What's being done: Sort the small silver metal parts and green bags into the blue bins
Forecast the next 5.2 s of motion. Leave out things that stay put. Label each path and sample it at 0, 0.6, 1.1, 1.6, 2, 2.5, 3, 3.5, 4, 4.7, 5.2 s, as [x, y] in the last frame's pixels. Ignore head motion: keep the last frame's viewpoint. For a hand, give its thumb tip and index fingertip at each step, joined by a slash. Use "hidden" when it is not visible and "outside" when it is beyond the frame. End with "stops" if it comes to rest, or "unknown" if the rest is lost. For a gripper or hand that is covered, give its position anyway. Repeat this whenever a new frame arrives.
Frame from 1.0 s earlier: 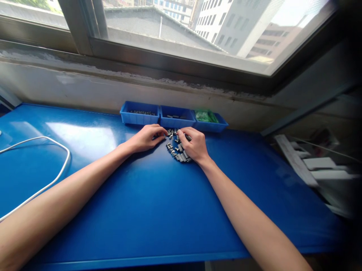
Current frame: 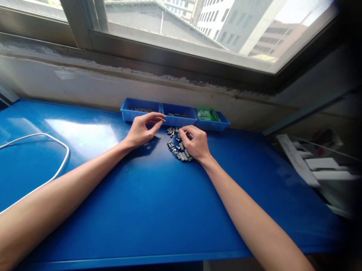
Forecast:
silver metal cylinder: hidden [177, 134] [180, 120] [185, 119] hidden hidden hidden hidden hidden hidden hidden
small silver metal part: hidden hidden hidden hidden [165, 130] [162, 124] [148, 108] hidden hidden hidden hidden
silver metal cylinder: hidden hidden hidden hidden hidden hidden hidden hidden [184, 134] [182, 129] [188, 117]
left hand: [164, 123]/[166, 117] [166, 137]/[172, 134] [165, 134]/[171, 131] [163, 132]/[167, 131] [164, 131]/[167, 130] [165, 121]/[164, 123] [148, 103]/[145, 104] [168, 131]/[166, 130] [168, 138]/[170, 137] [169, 142]/[174, 139] [168, 146]/[176, 142]
right hand: [180, 130]/[178, 134] [177, 135]/[177, 132] [179, 118]/[182, 120] [187, 118]/[186, 119] [181, 131]/[179, 135] [181, 131]/[179, 135] [181, 132]/[179, 136] [180, 135]/[178, 134] [183, 135]/[182, 134] [181, 127]/[185, 129] [190, 114]/[195, 117]

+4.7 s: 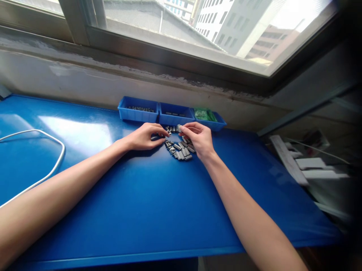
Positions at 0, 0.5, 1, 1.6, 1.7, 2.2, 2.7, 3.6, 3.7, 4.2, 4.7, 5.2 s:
silver metal cylinder: [179, 129] [185, 117] hidden hidden hidden hidden hidden hidden hidden hidden hidden hidden
small silver metal part: hidden hidden [165, 140] [163, 128] [163, 128] [150, 104] hidden hidden hidden hidden hidden hidden
small silver metal part: hidden hidden hidden hidden hidden hidden hidden [160, 125] [158, 123] [151, 115] [139, 103] hidden
left hand: [165, 141]/[170, 139] [165, 145]/[173, 141] [165, 142]/[167, 141] [165, 132]/[164, 128] [165, 133]/[163, 128] [153, 108]/[151, 102] [163, 121]/[168, 117] [164, 122]/[161, 127] [161, 116]/[158, 123] [154, 107]/[150, 115] [139, 96]/[138, 101] [160, 122]/[159, 125]
right hand: [178, 126]/[182, 129] [187, 113]/[192, 117] [182, 127]/[181, 131] [181, 127]/[179, 132] [182, 127]/[179, 133] [181, 128]/[179, 134] [183, 126]/[180, 130] [182, 134]/[181, 133] [181, 134]/[180, 133] [179, 132]/[178, 131] stops

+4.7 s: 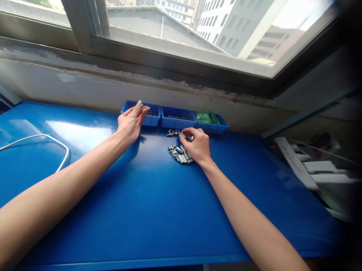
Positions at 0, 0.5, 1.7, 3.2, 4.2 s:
silver metal cylinder: hidden [181, 134] [188, 115] hidden hidden
left hand: [141, 100]/[140, 105] [163, 125]/[161, 128] [166, 138]/[168, 140] [159, 118]/[157, 117] [165, 125]/[165, 126]
right hand: [181, 135]/[181, 133] [180, 134]/[181, 132] [189, 110]/[188, 114] [178, 137]/[177, 135] [191, 105]/[191, 110]

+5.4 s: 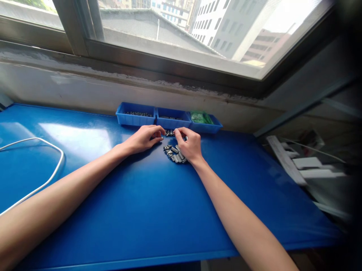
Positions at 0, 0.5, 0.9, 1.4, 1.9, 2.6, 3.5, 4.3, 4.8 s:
small silver metal part: [163, 135] [143, 111] hidden hidden hidden hidden hidden hidden hidden
silver metal cylinder: hidden hidden hidden [180, 142] [179, 134] hidden hidden hidden hidden
small silver metal part: hidden hidden hidden hidden hidden [166, 146] [155, 127] hidden hidden
small silver metal part: hidden hidden hidden hidden hidden hidden hidden [164, 146] [147, 112]
left hand: [163, 137]/[165, 135] [148, 109]/[143, 108] [166, 143]/[172, 141] [163, 148]/[172, 144] [161, 144]/[168, 143] [164, 147]/[168, 146] [156, 121]/[157, 122] [163, 148]/[164, 147] [151, 111]/[146, 110]
right hand: [176, 129]/[173, 134] [176, 129]/[174, 134] [180, 128]/[177, 127] [182, 146]/[181, 145] [180, 133]/[183, 132] [174, 138]/[174, 137] [178, 131]/[173, 136] stops

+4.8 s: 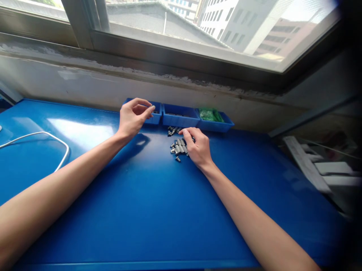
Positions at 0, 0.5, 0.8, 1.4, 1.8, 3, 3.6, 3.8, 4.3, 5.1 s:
small silver metal part: hidden hidden hidden [170, 146] [170, 145] [165, 129] [162, 122] [151, 106] hidden hidden
left hand: [157, 109]/[152, 108] [174, 146]/[180, 138] [173, 151]/[177, 146] [169, 145]/[174, 143] [168, 148]/[174, 145] [169, 132]/[164, 131] [163, 124]/[162, 117] [156, 115]/[151, 101] [170, 144]/[176, 140] [170, 142]/[172, 141]
right hand: [184, 130]/[178, 137] [192, 142]/[195, 143] [194, 150]/[191, 148] [189, 144]/[193, 140] [187, 142]/[193, 138] [179, 134]/[180, 139] [178, 135]/[178, 140] [178, 134]/[179, 140] [186, 128]/[185, 136] [185, 129]/[184, 137]

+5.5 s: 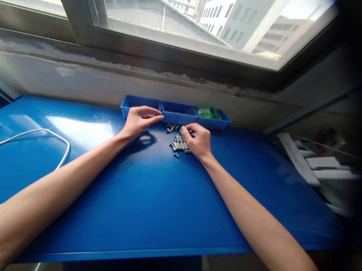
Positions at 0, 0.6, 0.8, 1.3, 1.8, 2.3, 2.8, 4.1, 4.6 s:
left hand: [166, 118]/[161, 114] [155, 107]/[152, 98] [162, 123]/[165, 120] [163, 131]/[169, 131] [163, 132]/[169, 131] [163, 132]/[168, 132] [165, 133]/[171, 131] [166, 132]/[168, 133] [166, 132]/[167, 134]
right hand: [184, 126]/[183, 133] [184, 126]/[183, 133] [186, 128]/[184, 128] [186, 132]/[186, 129] [183, 133]/[182, 128] [182, 134]/[181, 127] [184, 128]/[185, 126] [189, 125]/[186, 124] [187, 125]/[184, 126]

